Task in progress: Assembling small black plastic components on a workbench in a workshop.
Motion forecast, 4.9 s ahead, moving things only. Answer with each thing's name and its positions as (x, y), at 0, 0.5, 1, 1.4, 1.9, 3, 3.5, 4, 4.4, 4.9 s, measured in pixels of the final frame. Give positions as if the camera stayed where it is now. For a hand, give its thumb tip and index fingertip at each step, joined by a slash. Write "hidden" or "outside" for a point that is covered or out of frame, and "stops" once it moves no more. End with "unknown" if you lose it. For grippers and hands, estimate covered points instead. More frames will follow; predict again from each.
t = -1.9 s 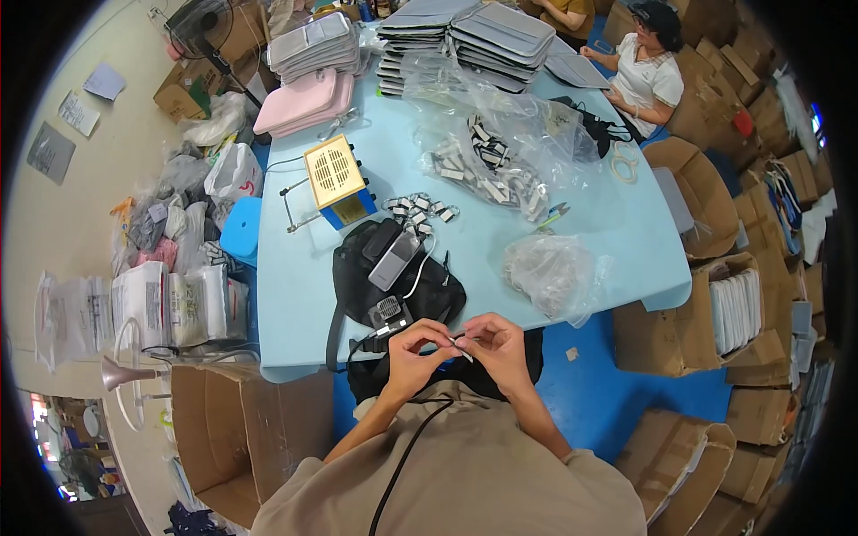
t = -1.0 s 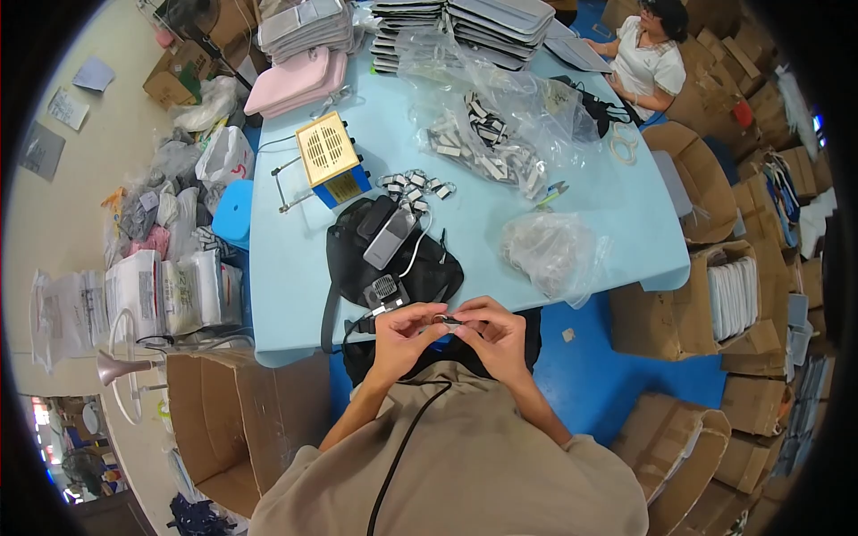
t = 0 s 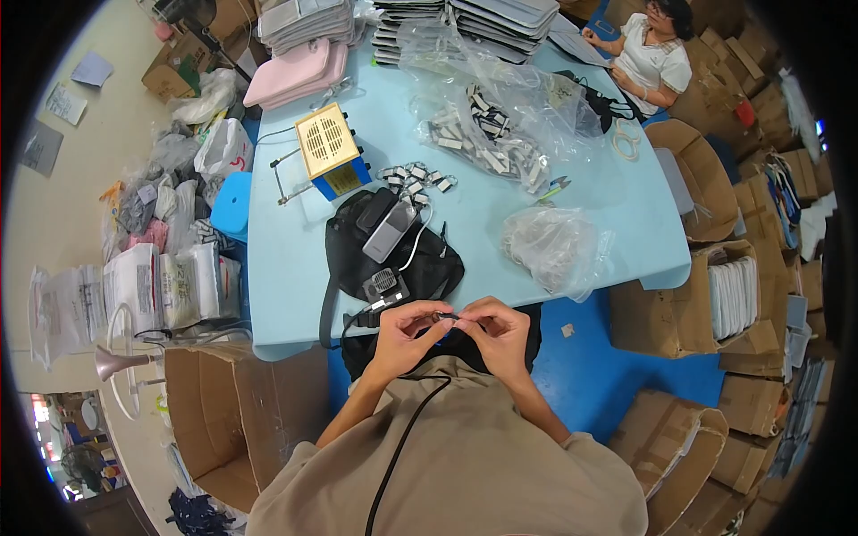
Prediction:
small black and grey strap with metal ring: (446, 316) (436, 312) (267, 198) (275, 190) (278, 190) (275, 189) (276, 188) (272, 190) (268, 199) (385, 291)
left hand: (448, 326)/(450, 308) (435, 319)/(436, 302) (264, 200)/(262, 195) (272, 185)/(272, 184) (274, 187)/(276, 185) (274, 186)/(272, 182) (275, 187)/(272, 182) (272, 189)/(268, 184) (272, 207)/(259, 189) (383, 296)/(367, 266)
right hand: (460, 324)/(463, 315) (449, 319)/(453, 311) (445, 308)/(450, 304) (443, 305)/(447, 300) (448, 304)/(453, 299) (451, 303)/(455, 298) (450, 302)/(454, 299) (453, 301)/(456, 298) (449, 305)/(453, 302) (413, 307)/(417, 297)

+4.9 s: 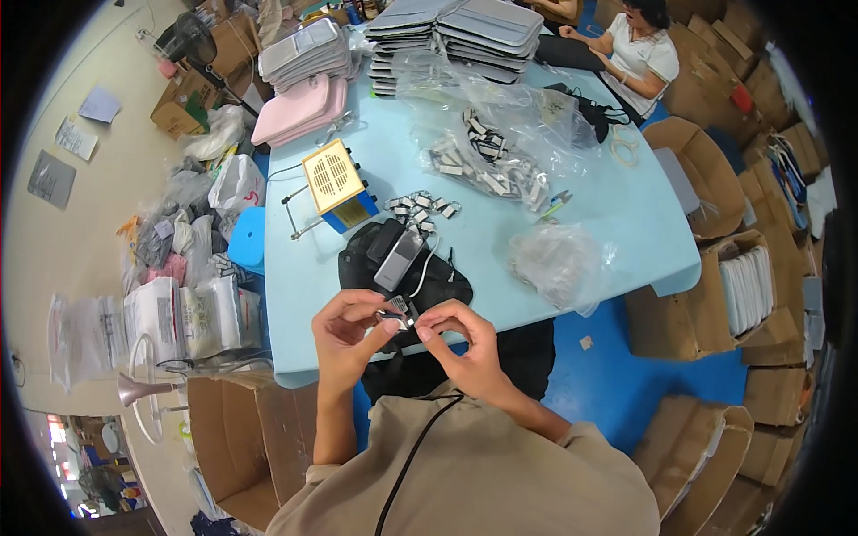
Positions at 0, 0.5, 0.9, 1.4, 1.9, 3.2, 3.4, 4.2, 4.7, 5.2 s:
small black and grey strap with metal ring: (394, 318) (414, 328) (417, 330) (416, 330) (421, 324) (285, 212) (285, 217) (283, 224) (269, 234) (342, 272)
left hand: (393, 323)/(377, 296) (418, 335)/(407, 311) (419, 336)/(413, 319) (418, 333)/(407, 324) (424, 331)/(414, 311) (284, 211)/(282, 209) (285, 216)/(282, 214) (283, 222)/(279, 223) (268, 240)/(266, 232) (347, 279)/(342, 270)
right hand: (422, 332)/(426, 322) (426, 345)/(443, 318) (428, 341)/(442, 316) (428, 340)/(443, 319) (433, 333)/(449, 313) (454, 337)/(454, 331) (456, 332)/(457, 326) (460, 335)/(461, 330) (458, 345)/(460, 339) (460, 347)/(462, 342)

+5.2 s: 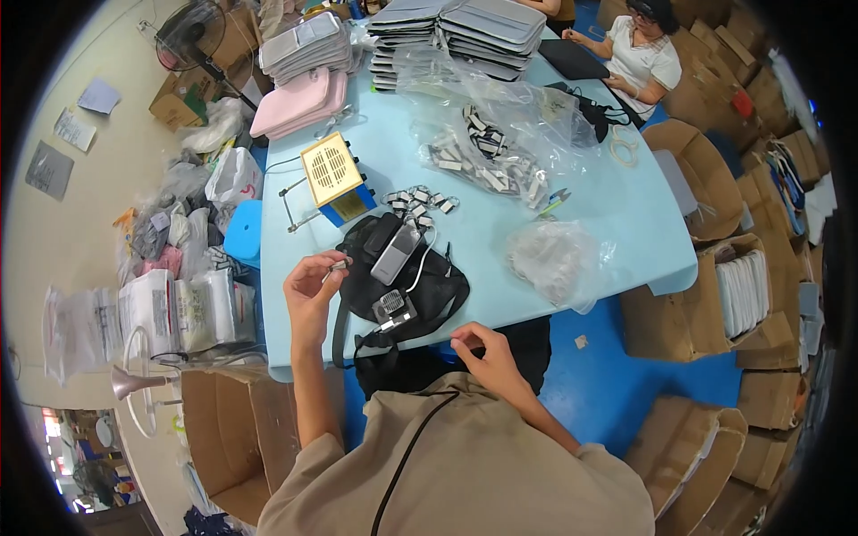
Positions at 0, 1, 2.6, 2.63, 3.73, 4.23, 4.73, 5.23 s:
small black and grey strap: hidden hidden (480, 322) (482, 320) (466, 338) (472, 332) (463, 332) (458, 327)
small metal ring: hidden hidden (514, 317) (511, 316) (469, 335) (459, 325) (453, 331) hidden
left hand: (343, 273)/(337, 264) (468, 179)/(467, 174) (468, 328)/(478, 319) (471, 323)/(482, 312) (470, 345)/(466, 328) (453, 329)/(445, 324) (461, 341)/(458, 326) (458, 334)/(459, 320)
right hand: (455, 343)/(457, 337) (564, 283)/(566, 276) (525, 314)/(522, 317) (522, 316)/(519, 319) (471, 334)/(469, 331) (458, 348)/(467, 323) (471, 336)/(471, 324) (470, 335)/(468, 324)

